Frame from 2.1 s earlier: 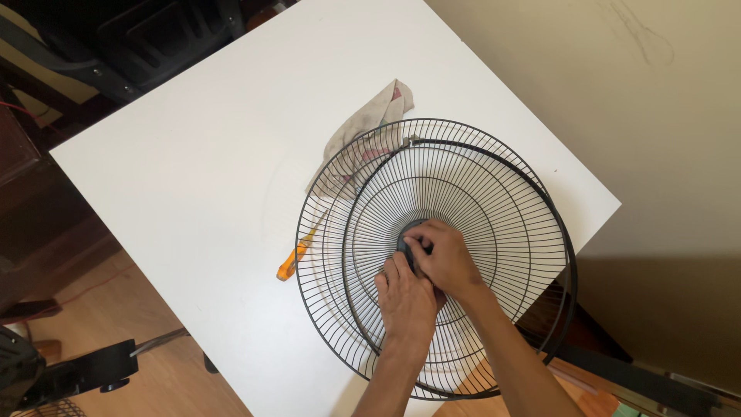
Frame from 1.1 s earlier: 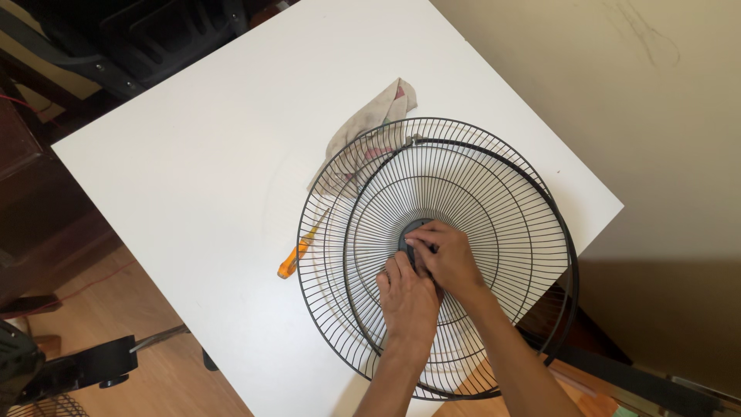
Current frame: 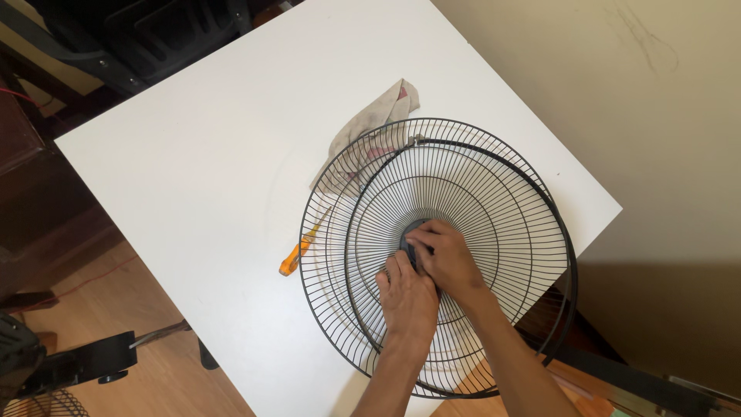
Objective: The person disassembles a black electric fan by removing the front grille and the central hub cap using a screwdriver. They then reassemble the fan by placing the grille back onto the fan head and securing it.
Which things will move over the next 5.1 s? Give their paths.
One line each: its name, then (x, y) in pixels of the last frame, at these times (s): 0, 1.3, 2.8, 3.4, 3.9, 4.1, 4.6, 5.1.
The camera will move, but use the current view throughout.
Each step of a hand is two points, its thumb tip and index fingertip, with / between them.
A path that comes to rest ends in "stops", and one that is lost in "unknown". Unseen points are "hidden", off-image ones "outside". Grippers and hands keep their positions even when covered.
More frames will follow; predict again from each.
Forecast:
left hand: (424, 285)/(415, 278) (426, 275)/(413, 257) (424, 277)/(414, 272) (429, 276)/(416, 266) (433, 277)/(415, 245) (434, 275)/(415, 243) (444, 274)/(432, 247) (438, 271)/(445, 258)
right hand: (415, 244)/(410, 236) (412, 244)/(411, 236) (409, 241)/(408, 235) (407, 239)/(408, 235) (474, 236)/(464, 222) (488, 247)/(493, 232) (477, 258)/(476, 251) (475, 248)/(475, 236)

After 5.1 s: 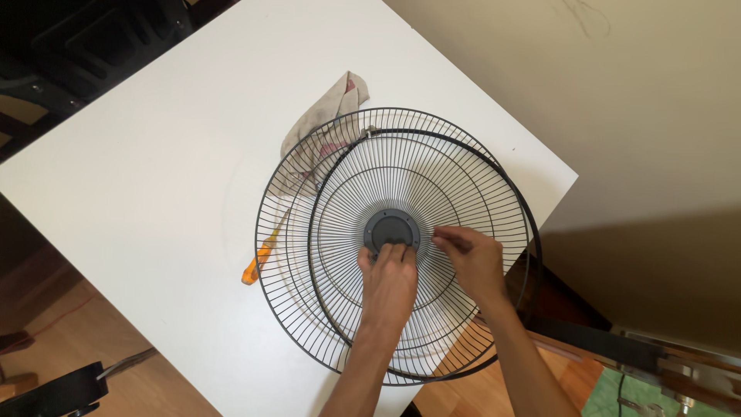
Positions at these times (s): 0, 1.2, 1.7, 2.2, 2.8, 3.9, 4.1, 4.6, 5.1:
left hand: (405, 269)/(410, 255) (401, 266)/(400, 240) (402, 266)/(401, 241) (404, 264)/(401, 240) (400, 266)/(400, 241) (401, 262)/(401, 242) (401, 261)/(401, 241) (400, 262)/(401, 244) (400, 265)/(400, 250)
right hand: (438, 241)/(437, 229) (427, 247)/(436, 233) (424, 248)/(428, 234) (421, 246)/(423, 243) (418, 252)/(420, 241) (415, 250)/(424, 245) (419, 249)/(421, 244) (415, 244)/(424, 248) (410, 242)/(423, 252)

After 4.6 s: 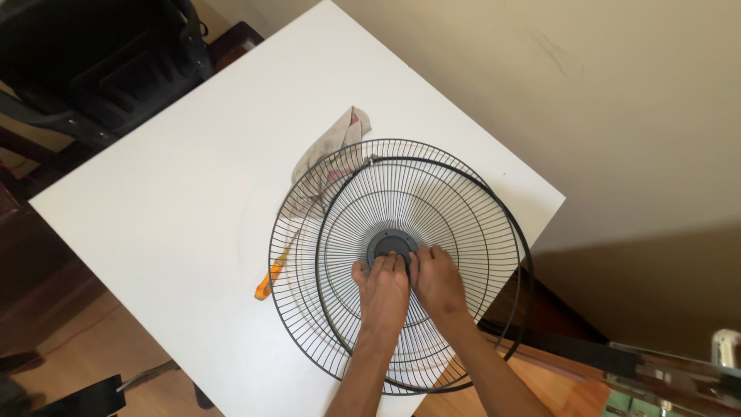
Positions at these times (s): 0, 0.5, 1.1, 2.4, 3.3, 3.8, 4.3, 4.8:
orange-handled screwdriver: (276, 270) (276, 270) (276, 270) (271, 298) (306, 244) (404, 251) (401, 245) (398, 245)
left hand: (399, 275)/(399, 258) (398, 278)/(399, 264) (397, 280)/(399, 268) (309, 274)/(307, 254) (301, 270)/(297, 269) (384, 277)/(360, 251) (384, 272)/(365, 243) (384, 271)/(369, 245)
right hand: (412, 257)/(421, 261) (407, 255)/(420, 265) (414, 264)/(418, 264) (377, 260)/(378, 256) (319, 255)/(324, 249) (404, 257)/(405, 248) (394, 251)/(393, 243) (390, 252)/(390, 244)

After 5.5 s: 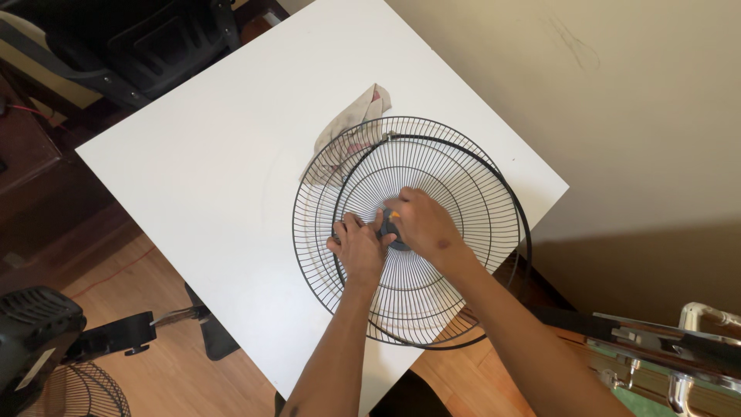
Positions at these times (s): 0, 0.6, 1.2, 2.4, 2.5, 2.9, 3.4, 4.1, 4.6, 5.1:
right hand: (393, 218)/(390, 204) (378, 208)/(389, 198) (382, 204)/(391, 196) (381, 217)/(386, 202) (379, 210)/(390, 199) (387, 218)/(390, 211) (387, 210)/(396, 206) (379, 209)/(393, 208) (386, 208)/(396, 205) (389, 216)/(401, 210)

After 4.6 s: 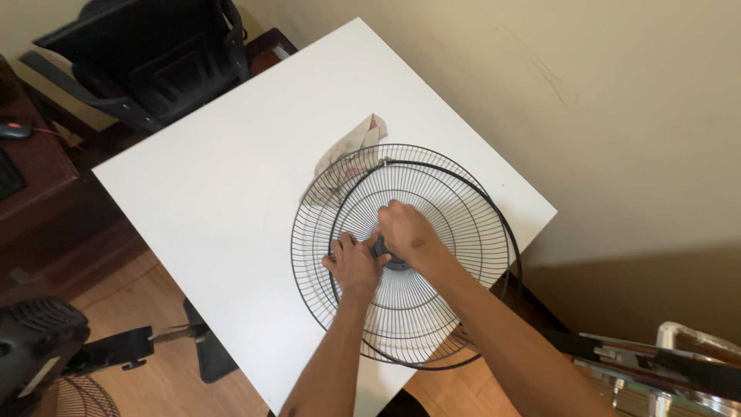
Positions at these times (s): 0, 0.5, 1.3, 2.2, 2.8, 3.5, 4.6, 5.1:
orange-handled screwdriver: hidden hidden (436, 227) (446, 256) hidden hidden hidden hidden
left hand: (389, 258)/(375, 238) (386, 257)/(373, 236) (389, 260)/(375, 232) (415, 272)/(413, 250) stops
right hand: (382, 229)/(391, 226) (384, 237)/(395, 231) (424, 226)/(433, 226) (438, 251)/(442, 252) (430, 245)/(437, 246) (426, 249)/(434, 241) (425, 247)/(432, 247) (425, 240)/(435, 245)

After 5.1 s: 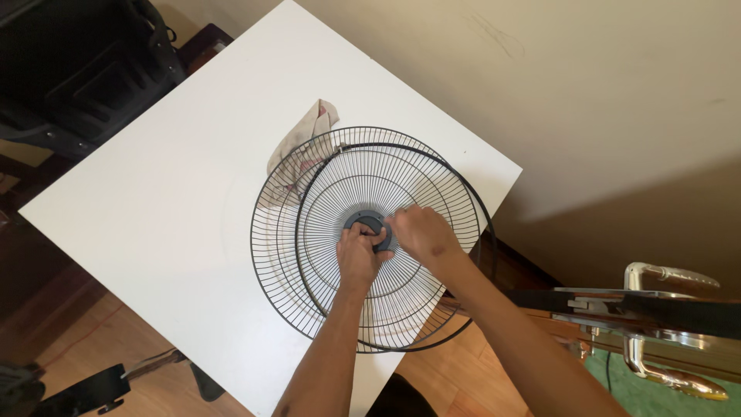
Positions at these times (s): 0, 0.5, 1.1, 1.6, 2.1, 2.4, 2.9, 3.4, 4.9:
black wire fan grille with hub cap: (366, 233) (366, 233) (366, 233) (366, 233) (366, 233) (366, 233) (366, 233) (366, 233) (388, 233)
black grille retaining ring: (395, 247) (395, 247) (395, 247) (395, 247) (395, 247) (395, 247) (395, 247) (395, 247) (400, 231)
left hand: (392, 256)/(385, 232) (391, 257)/(383, 231) (391, 256)/(383, 232) (391, 259)/(383, 233) (392, 257)/(381, 233) (390, 256)/(381, 233) (389, 259)/(383, 235) (384, 256)/(379, 233) (320, 280)/(295, 266)
right hand: (391, 223)/(402, 226) (389, 222)/(399, 211) (390, 235)/(399, 227) (395, 232)/(404, 231) (400, 232)/(408, 226) (396, 228)/(411, 229) (394, 231)/(406, 225) (397, 225)/(412, 221) (493, 194)/(486, 196)

